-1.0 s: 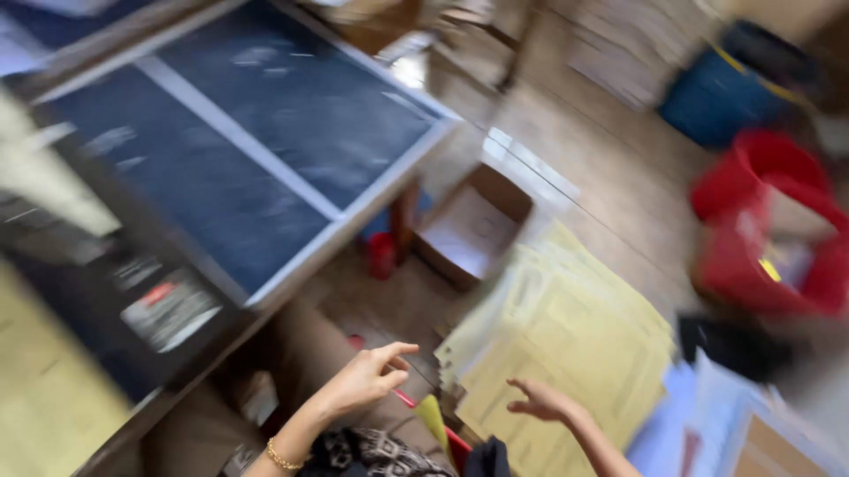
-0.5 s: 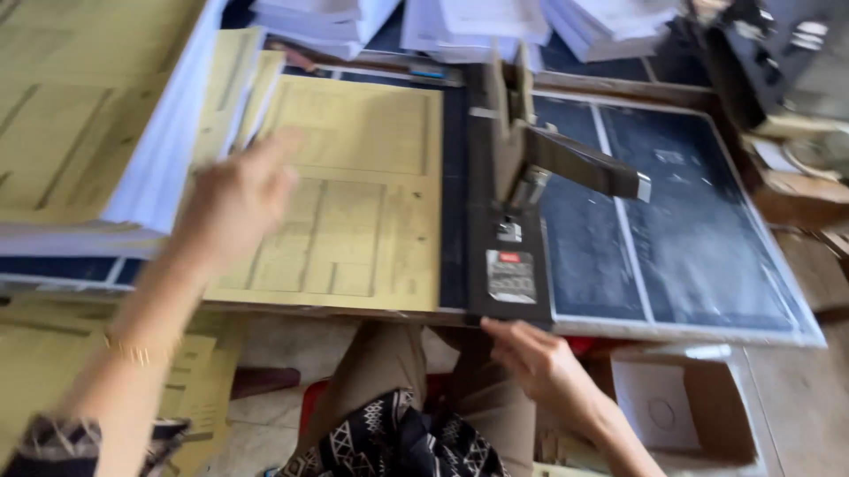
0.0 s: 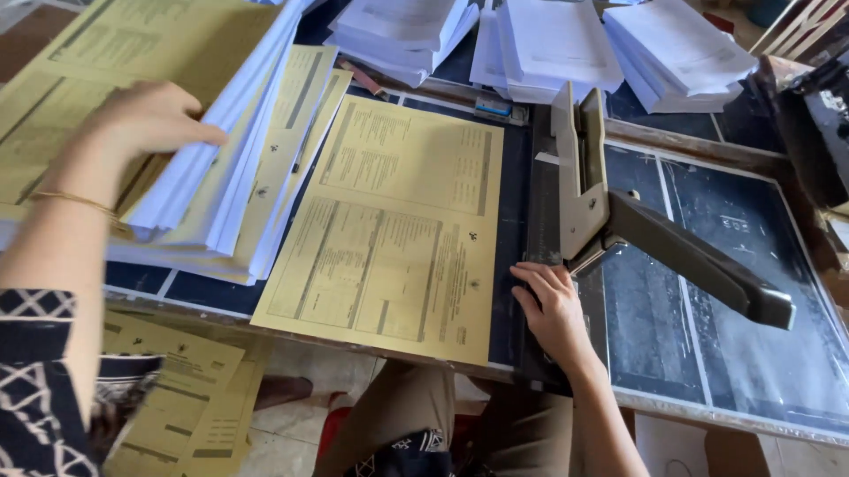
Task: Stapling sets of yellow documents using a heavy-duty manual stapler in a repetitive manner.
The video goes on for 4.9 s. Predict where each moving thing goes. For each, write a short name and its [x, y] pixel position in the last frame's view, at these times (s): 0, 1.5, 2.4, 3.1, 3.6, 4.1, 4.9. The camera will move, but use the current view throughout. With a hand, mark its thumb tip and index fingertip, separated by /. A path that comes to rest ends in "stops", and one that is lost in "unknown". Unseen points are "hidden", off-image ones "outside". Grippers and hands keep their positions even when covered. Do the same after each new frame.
stack of yellow-covered documents with white pages: [139, 99] [184, 75] [417, 200] [414, 195] [411, 189] stops
left hand: [226, 139]/[186, 152] [194, 131]/[187, 101] [509, 266]/[501, 231] [509, 266]/[465, 263] [505, 245]/[466, 237] [496, 239]/[464, 235] [479, 247]/[469, 242]
right hand: [517, 289]/[513, 267] [529, 281]/[516, 267] [528, 288]/[523, 278] [488, 301]/[473, 293] [485, 301]/[475, 299] [486, 305]/[477, 299] [494, 275]/[490, 266]

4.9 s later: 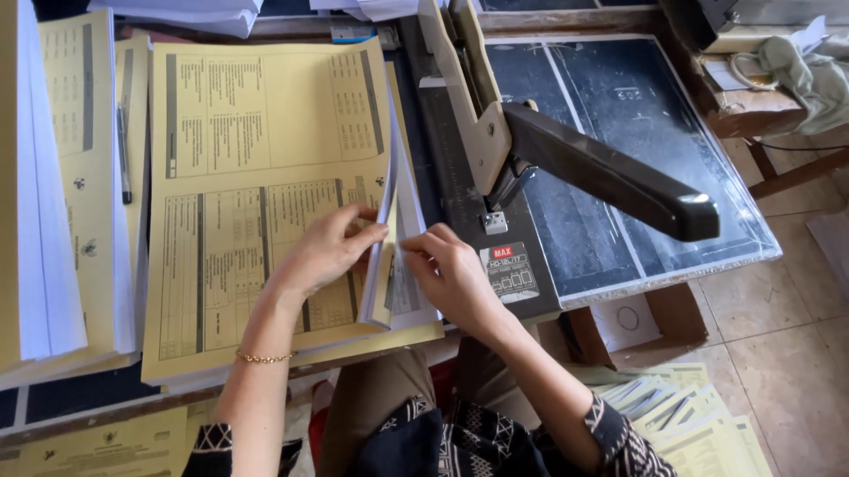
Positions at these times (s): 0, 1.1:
left hand: [387, 227]/[376, 221] [388, 254]/[386, 250]
right hand: [414, 254]/[407, 244] [393, 257]/[390, 252]

